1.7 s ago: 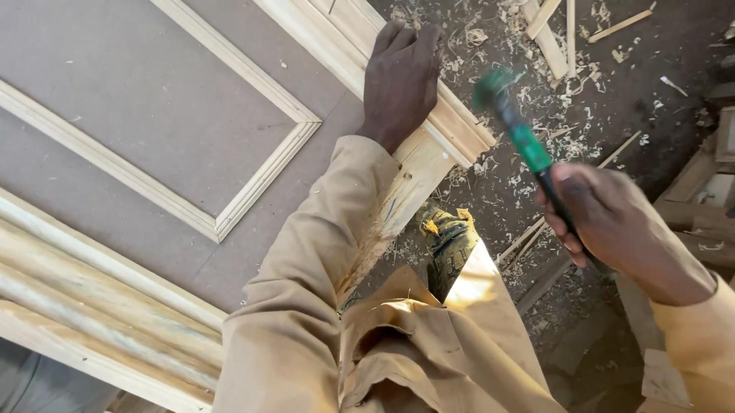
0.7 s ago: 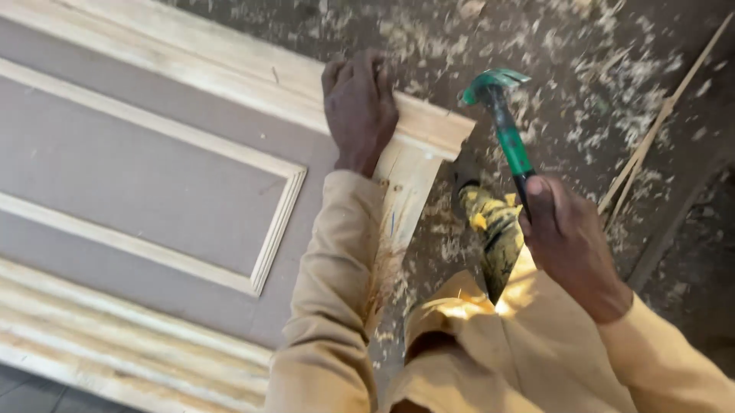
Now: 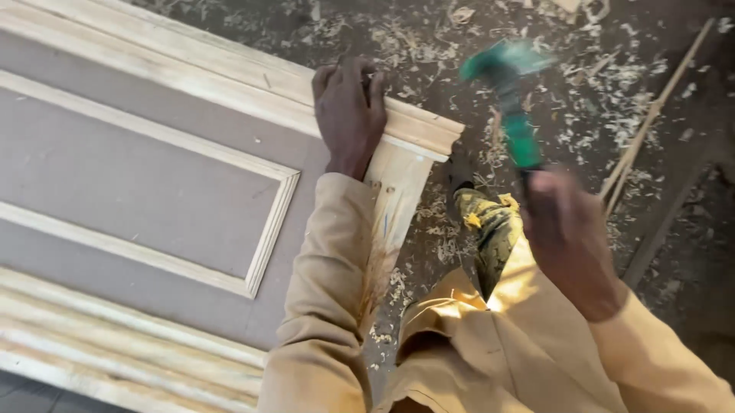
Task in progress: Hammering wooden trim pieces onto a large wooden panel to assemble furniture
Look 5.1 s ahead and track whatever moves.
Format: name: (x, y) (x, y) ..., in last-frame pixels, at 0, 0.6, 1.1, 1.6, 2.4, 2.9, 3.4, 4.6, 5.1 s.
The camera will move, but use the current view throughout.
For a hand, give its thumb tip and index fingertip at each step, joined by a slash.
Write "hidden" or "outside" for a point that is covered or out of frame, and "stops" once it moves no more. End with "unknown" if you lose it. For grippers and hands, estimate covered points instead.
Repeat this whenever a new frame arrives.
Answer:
green and black claw hammer: (520, 138) (483, 157) (580, 171) (469, 165) (545, 84) (416, 114) (404, 134) (601, 114) outside
left hand: (379, 74)/(370, 70) (375, 72)/(373, 72) (372, 72)/(371, 79) (332, 77)/(357, 67) (302, 75)/(316, 85) (315, 74)/(329, 68) (303, 77)/(314, 61) (349, 40)/(349, 52) (404, 72)/(365, 62)
right hand: (530, 184)/(523, 198) (508, 181)/(513, 206) (545, 198)/(544, 183) (485, 192)/(488, 215) (477, 145)/(465, 167) (436, 166)/(443, 186) (437, 149)/(433, 167) (620, 129)/(618, 170) outside/(628, 16)

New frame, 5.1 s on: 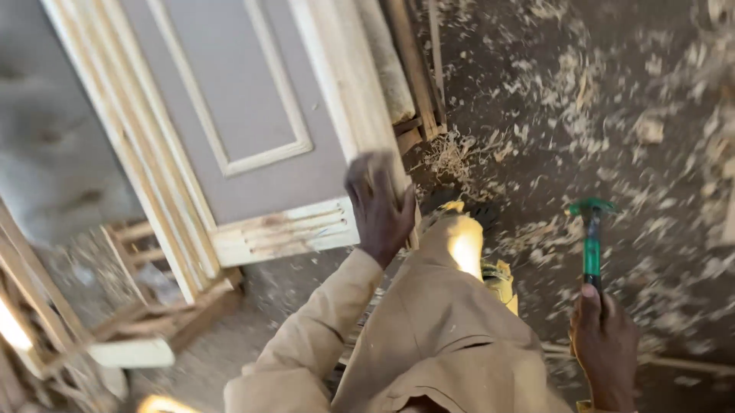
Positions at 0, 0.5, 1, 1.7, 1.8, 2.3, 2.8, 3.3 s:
green and black claw hammer: (591, 255) (420, 81) (400, 40) (399, 29) (398, 64) (404, 8) (390, 56) outside
left hand: (411, 187)/(390, 160) (394, 151)/(332, 136) (404, 117)/(344, 133) (400, 117)/(349, 134) stops
right hand: (584, 284)/(577, 322) (434, 103)/(443, 124) (450, 55)/(406, 26) (459, 42)/(419, 17) (455, 50)/(417, 38) (465, 31)/(427, 11) (442, 59)/(406, 48) (461, 33)/(422, 24)

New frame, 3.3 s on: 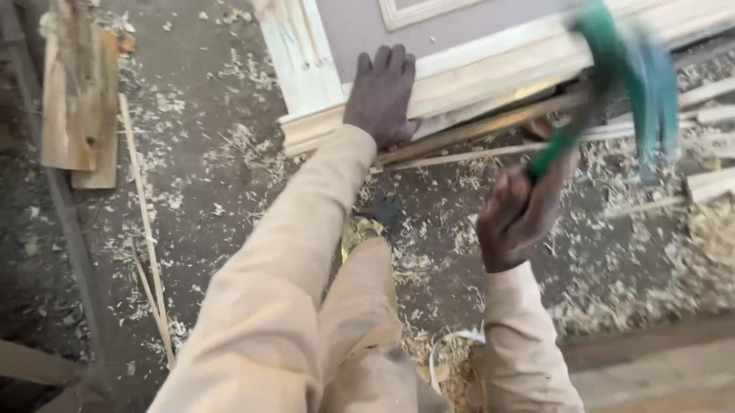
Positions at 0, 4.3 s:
green and black claw hammer: (565, 138) outside
right hand: (511, 173)/(530, 139) outside

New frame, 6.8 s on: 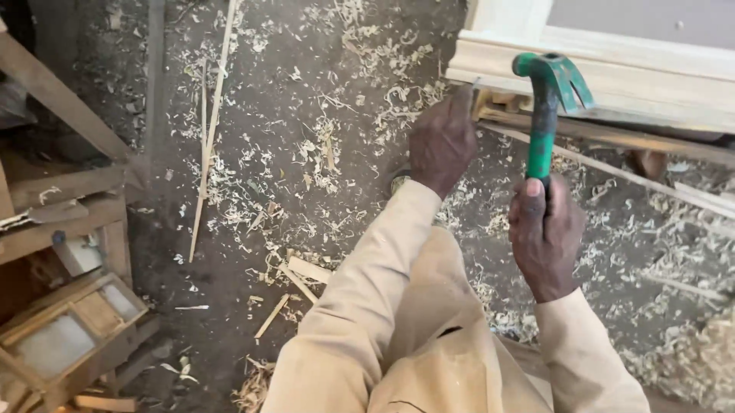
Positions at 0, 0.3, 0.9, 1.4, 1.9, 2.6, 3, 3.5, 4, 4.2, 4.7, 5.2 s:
green and black claw hammer: (541, 149) (498, 136) (563, 117) (542, 114) (573, 133) (610, 184) (581, 149) (569, 177) (721, 195) (725, 179) (680, 141) outside
metal nail: (475, 85) (471, 78) (501, 85) (487, 48) (518, 65) (562, 89) (568, 73) (621, 55) (674, 36) (668, 61) (679, 59) (675, 62)
left hand: (462, 108)/(464, 87) (460, 109)/(466, 84) (484, 113)/(487, 95) (464, 69)/(473, 64) (462, 70)/(470, 67) (555, 64)/(556, 70) (554, 57)/(558, 71) (549, 69)/(551, 72) (615, 35)/(657, 34) (638, 41)/(672, 43) (663, 42)/(676, 45) (648, 44)/(676, 43)
right hand: (536, 179)/(515, 190) (503, 169)/(494, 182) (552, 151)/(527, 170) (532, 157)/(515, 167) (538, 158)/(522, 153) (592, 215)/(564, 217) (567, 188)/(546, 192) (564, 200)/(553, 199) (690, 226)/(644, 233) (708, 208)/(654, 209) (681, 179)/(638, 180) outside/(707, 205)

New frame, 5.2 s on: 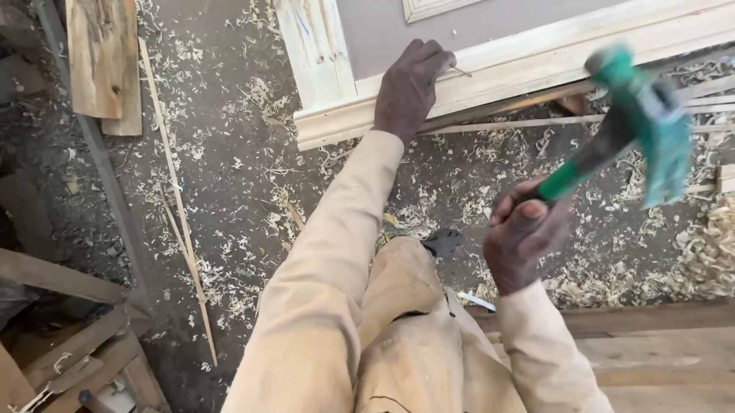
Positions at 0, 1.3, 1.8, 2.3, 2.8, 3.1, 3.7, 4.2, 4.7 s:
green and black claw hammer: (568, 174) (658, 122) (625, 114) outside (718, 80) outside outside outside outside
metal nail: (462, 71) (593, 54) (591, 46) (677, 23) (683, 14) (701, 22) outside outside outside
left hand: (436, 67)/(452, 60) (567, 48)/(582, 37) (567, 55)/(574, 49) (635, 26)/(657, 19) (652, 16)/(672, 9) (668, 13)/(685, 6) (666, 14)/(664, 12) outside outside
right hand: (525, 190)/(513, 181) (643, 162)/(610, 165) (624, 150)/(607, 163) (723, 192)/(675, 197) (721, 117)/(674, 128) outside/(702, 131) outside/(729, 229) outside outside

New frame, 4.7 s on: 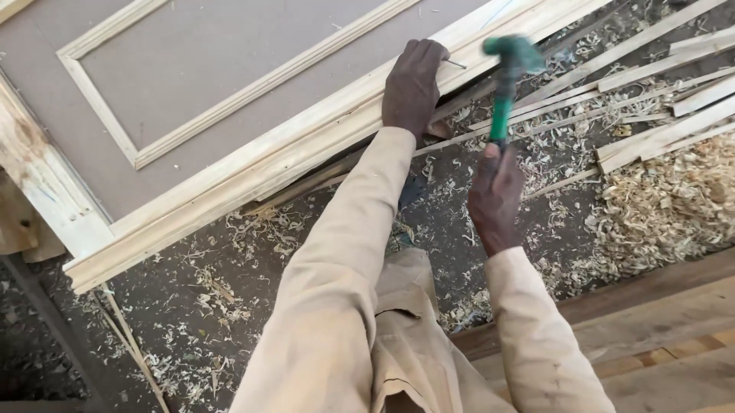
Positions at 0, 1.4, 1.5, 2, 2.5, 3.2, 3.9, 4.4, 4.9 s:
green and black claw hammer: (501, 115) (601, 53) (595, 51) (636, 81) (589, 146) outside outside outside outside
metal nail: (455, 63) (525, 8) (524, 5) (526, 12) outside outside outside outside outside
left hand: (427, 64)/(444, 58) (490, 21)/(510, 10) (491, 23)/(508, 10) (497, 17)/(510, 7) (526, 17)/(530, 13) outside outside outside outside
right hand: (496, 149)/(482, 159) (587, 94)/(556, 108) (578, 90)/(552, 102) (589, 89)/(600, 90) (591, 165)/(565, 184) outside (718, 24)/(684, 54) outside outside

